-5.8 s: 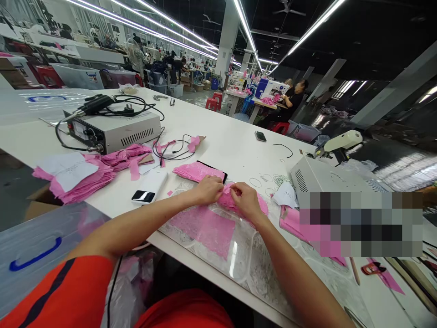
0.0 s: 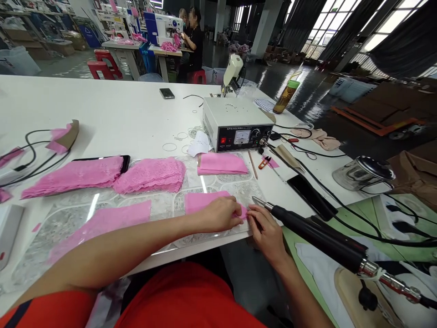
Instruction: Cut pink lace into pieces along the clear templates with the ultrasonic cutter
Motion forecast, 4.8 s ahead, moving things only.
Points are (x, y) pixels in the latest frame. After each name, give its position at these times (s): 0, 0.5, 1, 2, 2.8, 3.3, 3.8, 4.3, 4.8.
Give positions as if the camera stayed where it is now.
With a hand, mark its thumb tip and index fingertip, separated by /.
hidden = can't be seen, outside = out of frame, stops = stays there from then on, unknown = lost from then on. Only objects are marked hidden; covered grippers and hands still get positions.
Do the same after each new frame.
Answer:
plain pink fabric piece: (207, 200) (206, 201) (204, 202) (213, 215) stops
plain pink fabric piece: (106, 225) (106, 225) (106, 225) (91, 238) (97, 242) (111, 237) (111, 236) (114, 233) (115, 233)
left hand: (241, 222)/(239, 219) (238, 213)/(239, 218) (236, 204)/(237, 208) (69, 239)/(74, 241) (87, 257)/(102, 237) (105, 258)/(113, 238) (123, 257)/(131, 235) (142, 259)/(148, 232) (144, 263)/(149, 232)
right hand: (251, 217)/(245, 213) (252, 216)/(245, 213) (253, 219)/(249, 211) (142, 230)/(137, 236) (144, 233)/(134, 240) (155, 216)/(146, 215) (153, 218)/(143, 216) (160, 246)/(144, 246) (154, 248)/(141, 247)

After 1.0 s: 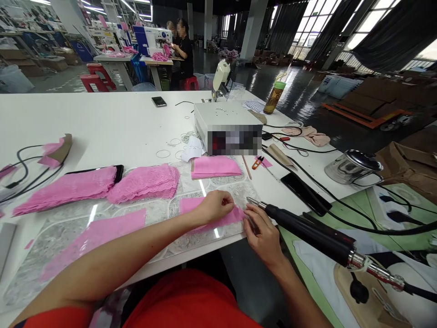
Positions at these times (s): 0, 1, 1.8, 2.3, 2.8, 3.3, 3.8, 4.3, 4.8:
plain pink fabric piece: (199, 206) (208, 218) (208, 218) (208, 218) (208, 218) (208, 218) (208, 218) (208, 218) (208, 214)
plain pink fabric piece: (101, 234) (83, 252) (87, 256) (101, 250) (101, 250) (104, 246) (105, 245) (104, 241) (104, 241)
left hand: (230, 206)/(232, 210) (64, 253)/(68, 255) (82, 270)/(97, 249) (101, 271)/(109, 249) (119, 268)/(127, 245) (139, 269)/(144, 241) (141, 273)/(145, 241) (148, 260)/(156, 235) (180, 235)/(187, 231)
right hand: (248, 220)/(243, 212) (137, 239)/(133, 245) (139, 242)/(130, 249) (150, 224)/(141, 223) (148, 226)/(139, 225) (156, 254)/(140, 255) (150, 257)/(137, 257) (185, 241)/(171, 236) (230, 228)/(223, 222)

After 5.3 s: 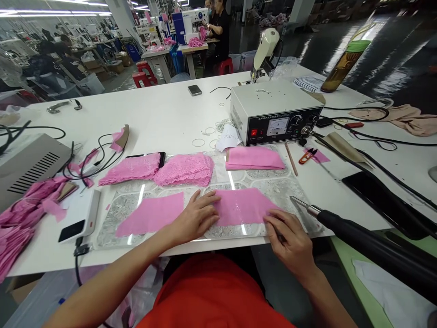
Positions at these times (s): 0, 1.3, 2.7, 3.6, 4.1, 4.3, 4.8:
left hand: (217, 217)/(216, 220) (219, 215)/(226, 202) (215, 209)/(224, 198) (212, 209)/(221, 198) (210, 214)/(219, 204) (210, 215)/(219, 206) (208, 216)/(217, 207)
right hand: (270, 224)/(264, 218) (279, 224)/(272, 217) (279, 232)/(271, 223) (279, 232)/(274, 226) (281, 228)/(278, 226) stops

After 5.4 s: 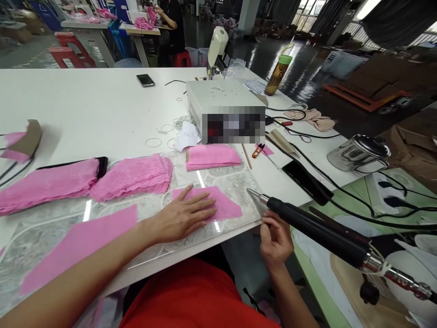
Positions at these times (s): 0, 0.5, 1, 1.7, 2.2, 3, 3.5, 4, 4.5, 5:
black handheld ultrasonic cutter: (328, 234) (328, 231) (343, 224) (343, 229) (341, 228) (285, 214) (238, 221) (231, 218) stops
left hand: (206, 224)/(217, 212) (208, 225)/(221, 211) (208, 228)/(220, 212) (209, 229)/(221, 212) (208, 229)/(220, 212) (145, 234)/(171, 221) (152, 235)/(176, 226) stops
right hand: (263, 225)/(264, 218) (284, 211)/(307, 200) (313, 208)/(310, 197) (310, 217)/(301, 207) (304, 215)/(301, 211) (276, 216)/(268, 199) (212, 222)/(208, 212) (204, 221)/(201, 214) stops

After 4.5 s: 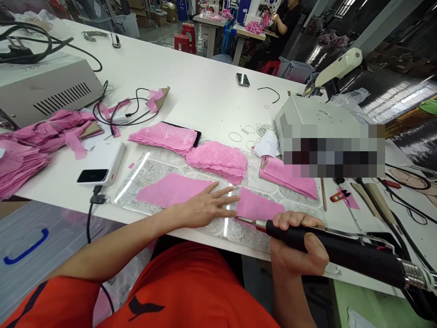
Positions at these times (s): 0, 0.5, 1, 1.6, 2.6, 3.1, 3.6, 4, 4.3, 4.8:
black handheld ultrasonic cutter: (345, 251) (342, 251) (341, 252) (306, 245) (285, 235) (283, 234) (282, 233) (283, 229) (240, 207) (169, 193)
left hand: (218, 210)/(236, 215) (218, 210)/(235, 215) (220, 209)/(238, 212) (184, 214)/(200, 209) (187, 230)/(200, 213) (187, 229)/(199, 212) (187, 230)/(199, 213) (155, 206)/(172, 196) (124, 197)/(148, 193) (122, 204)/(148, 198)
right hand: (306, 235)/(303, 227) (305, 235)/(301, 227) (302, 234)/(300, 227) (272, 231)/(268, 221) (257, 224)/(254, 213) (253, 223)/(251, 212) (248, 223)/(249, 217) (251, 213)/(250, 199) (215, 196)/(219, 185) (146, 189)/(152, 181)

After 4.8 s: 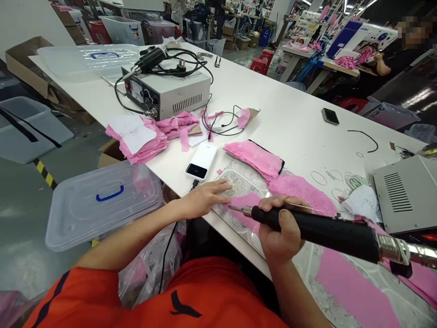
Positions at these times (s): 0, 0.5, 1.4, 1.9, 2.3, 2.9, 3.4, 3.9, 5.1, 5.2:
black handheld ultrasonic cutter: (324, 231) (308, 224) (306, 224) (354, 225) (349, 216) (344, 212) (349, 215) (337, 216) (337, 216) (329, 215)
left hand: (207, 198)/(230, 203) (211, 198)/(230, 203) (212, 198)/(228, 203) (226, 205)/(238, 205) (247, 211)/(252, 207) (248, 212)/(252, 207) (243, 217)/(248, 209) (226, 222)/(235, 213) (222, 221)/(230, 213) (220, 221)/(229, 213)
right hand: (280, 210)/(287, 205) (267, 205)/(274, 200) (264, 205)/(271, 203) (310, 201)/(318, 199) (309, 194)/(317, 192) (303, 191)/(311, 191) (308, 193)/(316, 193) (298, 196)/(305, 194) (293, 195)/(298, 194) (288, 196)/(294, 194)

